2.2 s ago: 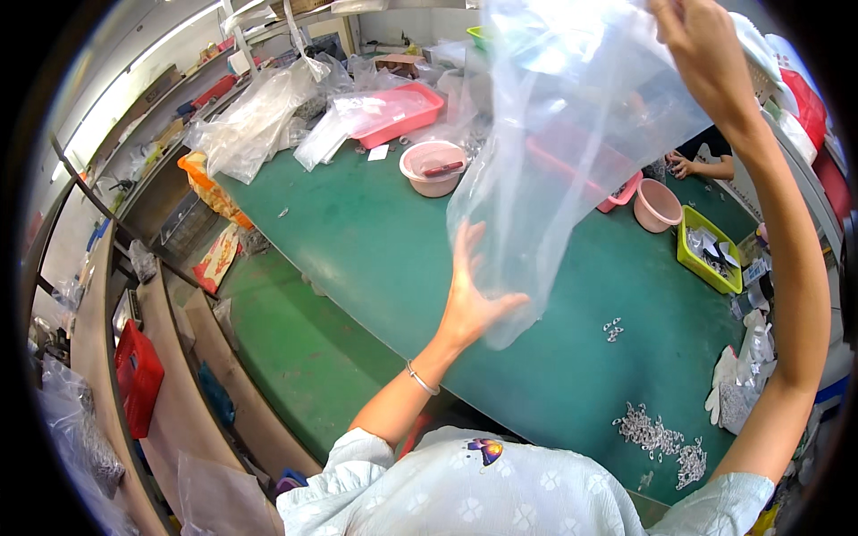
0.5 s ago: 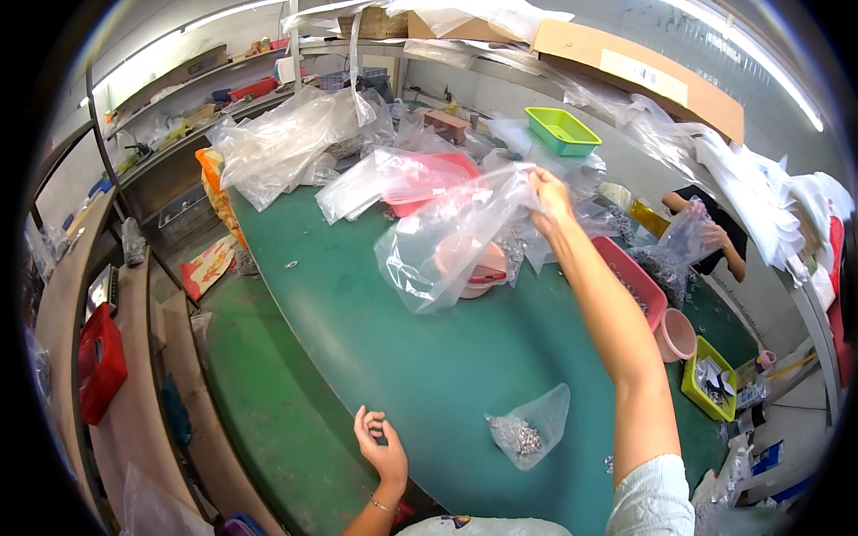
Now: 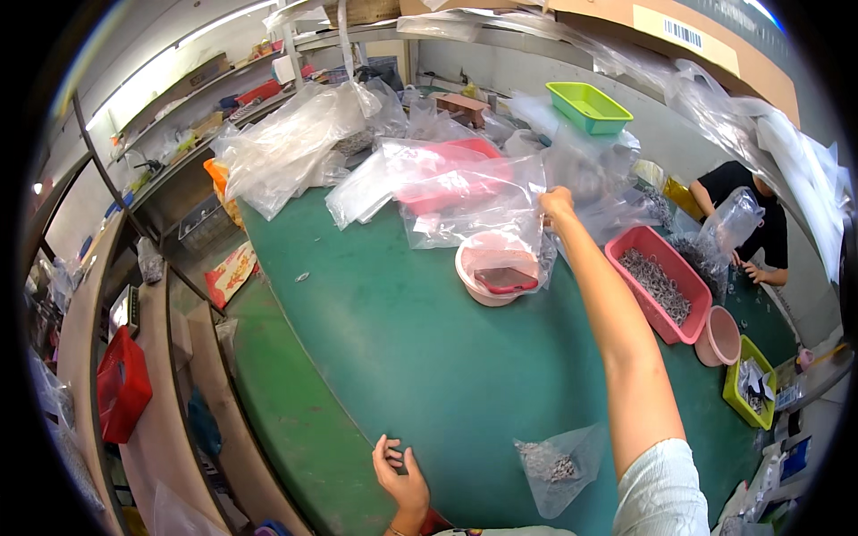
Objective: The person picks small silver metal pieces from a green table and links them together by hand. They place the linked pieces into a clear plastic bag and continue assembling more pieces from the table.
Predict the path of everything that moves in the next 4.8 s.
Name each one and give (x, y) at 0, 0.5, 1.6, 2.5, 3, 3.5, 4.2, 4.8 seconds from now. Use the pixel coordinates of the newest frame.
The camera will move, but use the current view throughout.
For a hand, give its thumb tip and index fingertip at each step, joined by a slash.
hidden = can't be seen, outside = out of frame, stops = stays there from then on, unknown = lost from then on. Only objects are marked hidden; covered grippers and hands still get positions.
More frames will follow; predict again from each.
left hand: (408, 453)/(384, 436) (394, 444)/(375, 430) (578, 534)/(595, 523) (515, 510)/(519, 496) (508, 513)/(502, 489) (506, 514)/(503, 493) (509, 517)/(507, 495) (509, 516)/(513, 500)
right hand: (540, 190)/(541, 192) (678, 390)/(684, 350) (649, 518)/(667, 500) unknown

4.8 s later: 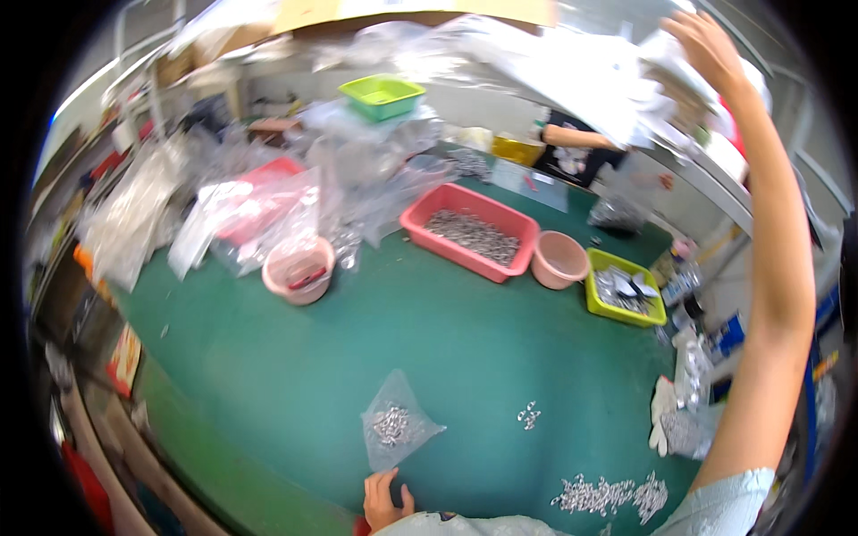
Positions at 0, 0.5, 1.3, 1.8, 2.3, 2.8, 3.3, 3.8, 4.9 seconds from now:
small flat clear plastic bag: hidden hidden (570, 470) outside (534, 505) (491, 501) (499, 483) (508, 479) (533, 463)
bunch of silver metal pieces: (594, 496) (594, 496) (594, 496) (594, 496) (594, 496) (594, 496) (594, 496) (620, 502) outside
left hand: (402, 489)/(392, 471) (405, 489)/(398, 477) (425, 491)/(418, 475) (547, 523)/(551, 529) outside (454, 514)/(450, 527) (488, 507)/(494, 512) (503, 506)/(511, 506) (537, 495)/(547, 489)

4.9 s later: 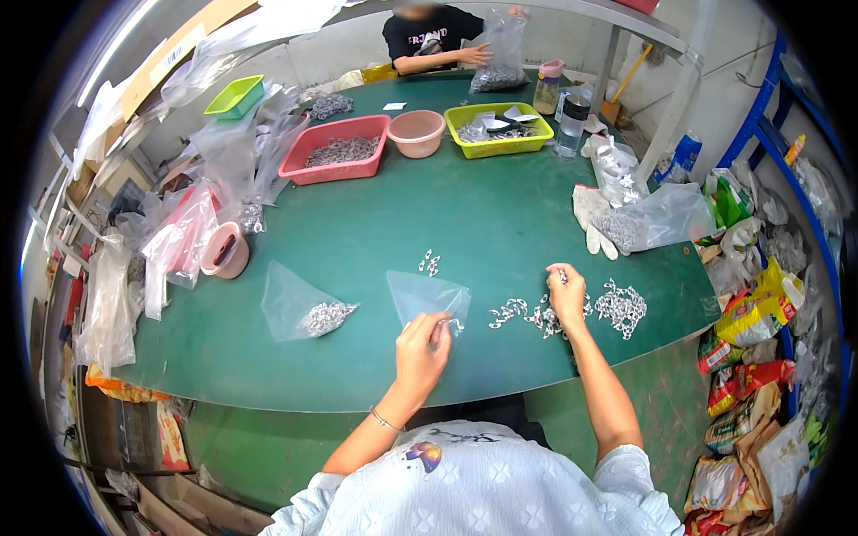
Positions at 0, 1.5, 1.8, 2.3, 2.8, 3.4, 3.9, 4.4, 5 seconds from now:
small flat clear plastic bag: (429, 300) (481, 257) (502, 244) (526, 261) (525, 194) (535, 252) stops
bunch of silver metal pieces: (542, 315) (542, 315) (542, 315) (552, 311) (543, 312) (551, 309) (539, 313) (533, 312) (512, 318)
left hand: (443, 328)/(447, 317) (490, 283)/(495, 252) (494, 225)/(502, 199) (527, 241)/(533, 229) (504, 179)/(507, 163) (532, 285)/(527, 258) (527, 329)/(519, 300) (531, 319)/(525, 299) (494, 303)/(502, 296)
right hand: (550, 272)/(546, 271) (501, 248)/(481, 252) (519, 237)/(506, 222) (549, 335)/(583, 291) (524, 339)/(560, 282) (543, 331)/(569, 288) (533, 339)/(552, 298) (546, 313)/(537, 304) (521, 298)/(507, 295)

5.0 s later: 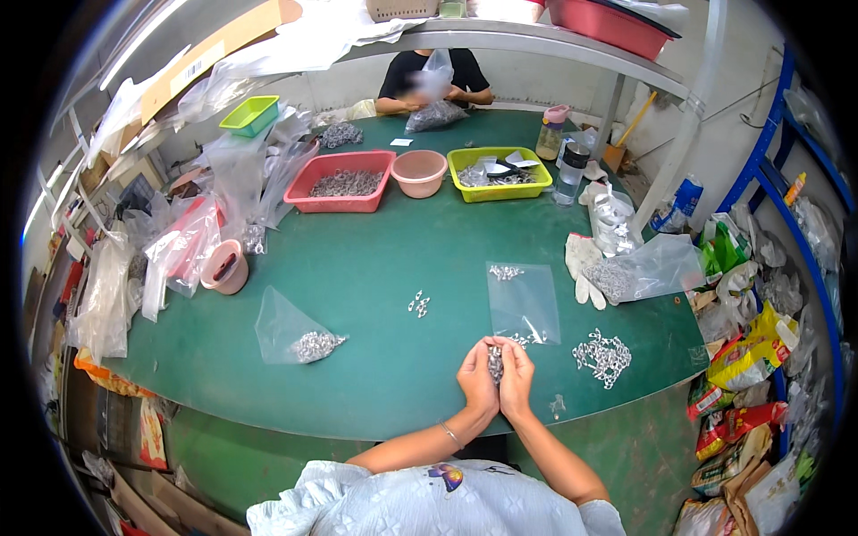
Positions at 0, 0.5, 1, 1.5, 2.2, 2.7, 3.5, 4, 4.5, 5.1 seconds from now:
small flat clear plastic bag: (523, 301) (523, 301) (524, 299) (522, 291) (507, 304) (509, 300) (502, 305) (502, 305) (502, 305) (506, 293)
bunch of silver metal pieces: (496, 363) (484, 362) (508, 365) (515, 283) stops
left hand: (482, 346)/(491, 340) (479, 347)/(484, 344) (516, 345)/(528, 345) (499, 269)/(514, 264) (490, 354)/(492, 347) (483, 321)/(487, 295) (490, 442)/(510, 451) (486, 418)/(509, 418) (480, 461)/(491, 462) (500, 300)/(509, 299)
right hand: (508, 344)/(495, 340) (478, 343)/(471, 334) (549, 337)/(553, 326) (548, 310)/(549, 311) (540, 351)/(551, 333) (487, 379)/(500, 335) (483, 404)/(479, 382) (480, 469)/(475, 450) (503, 357)/(509, 339) (522, 315)/(521, 311)

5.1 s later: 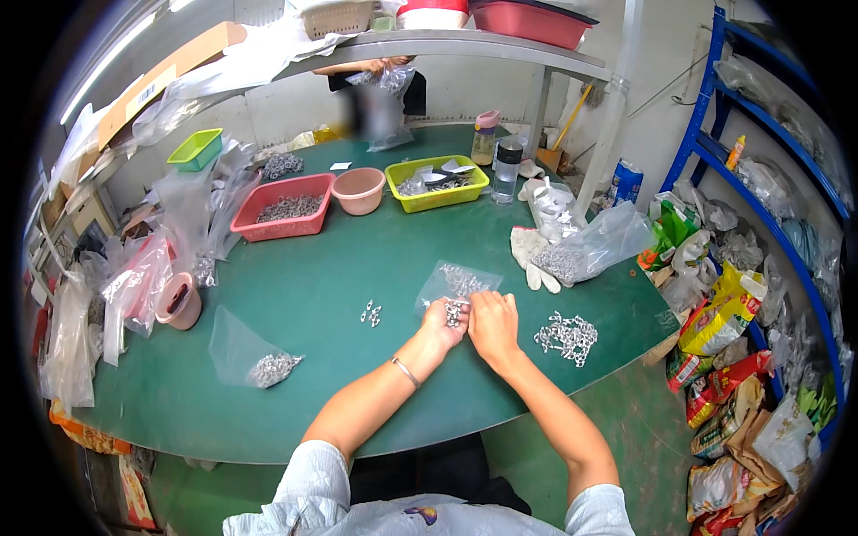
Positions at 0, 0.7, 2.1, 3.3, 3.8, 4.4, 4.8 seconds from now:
bunch of silver metal pieces: (567, 336) (567, 336) (567, 336) (558, 341) (554, 359) (541, 420) (538, 422)
left hand: (453, 300)/(462, 297) (456, 275)/(458, 274) (402, 341)/(422, 323) (562, 400)/(583, 402) (542, 386)/(560, 378) (538, 403)/(553, 397) (545, 406)/(566, 398)
right hand: (476, 307)/(475, 303) (488, 320)/(485, 312) outside/(370, 502) (573, 352)/(573, 333) (560, 395)/(562, 379) (537, 391)/(543, 361) (533, 428)/(537, 411)

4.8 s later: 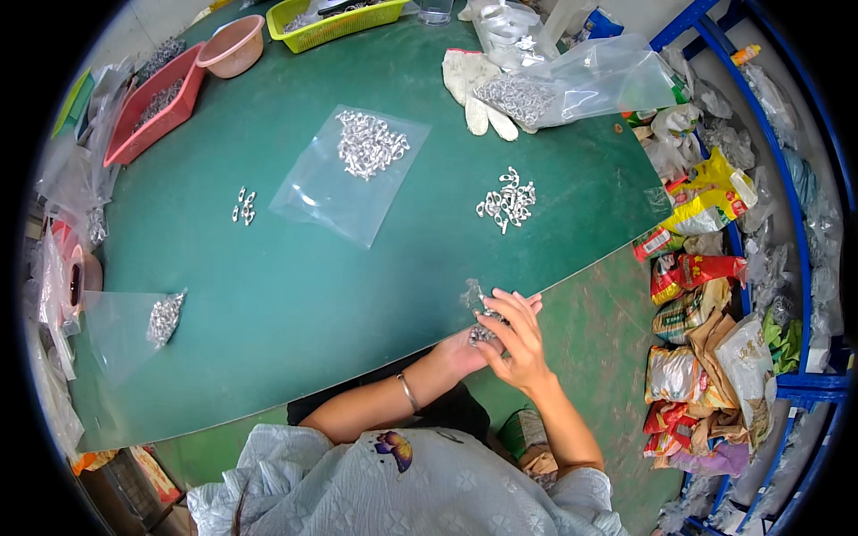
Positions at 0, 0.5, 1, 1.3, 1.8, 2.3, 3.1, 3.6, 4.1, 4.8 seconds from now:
small flat clear plastic bag: (353, 173) (353, 173) (353, 173) (349, 171) (368, 154) (358, 172) stops
bunch of silver metal pieces: (487, 328) (488, 335) (389, 398) (310, 312) (357, 170) (366, 153) stops
small bunch of silver metal pieces: (507, 201) (507, 201) (507, 201) (507, 201) (507, 201) (511, 200) (463, 322) (460, 340) (455, 347) (406, 385)
single silver metal piece: hidden hidden hidden hidden hidden hidden hidden (474, 306) (484, 309) (477, 374)
left hand: (495, 302)/(524, 292) (492, 315)/(518, 308) (396, 374)/(426, 363) (306, 290)/(325, 261) (339, 150)/(351, 128) (338, 214)/(341, 186) (466, 302)/(499, 293) (454, 318)/(481, 316) (454, 325)/(473, 325) (440, 372)/(452, 372)
right hand: (479, 341)/(483, 319) (486, 348)/(483, 344) (367, 259)/(367, 223) (366, 215)/(374, 220) (374, 198)/(378, 205) (515, 203)/(530, 162) (458, 335)/(452, 310) (483, 353)/(487, 343) (484, 324)/(488, 316) (470, 389)/(474, 379)

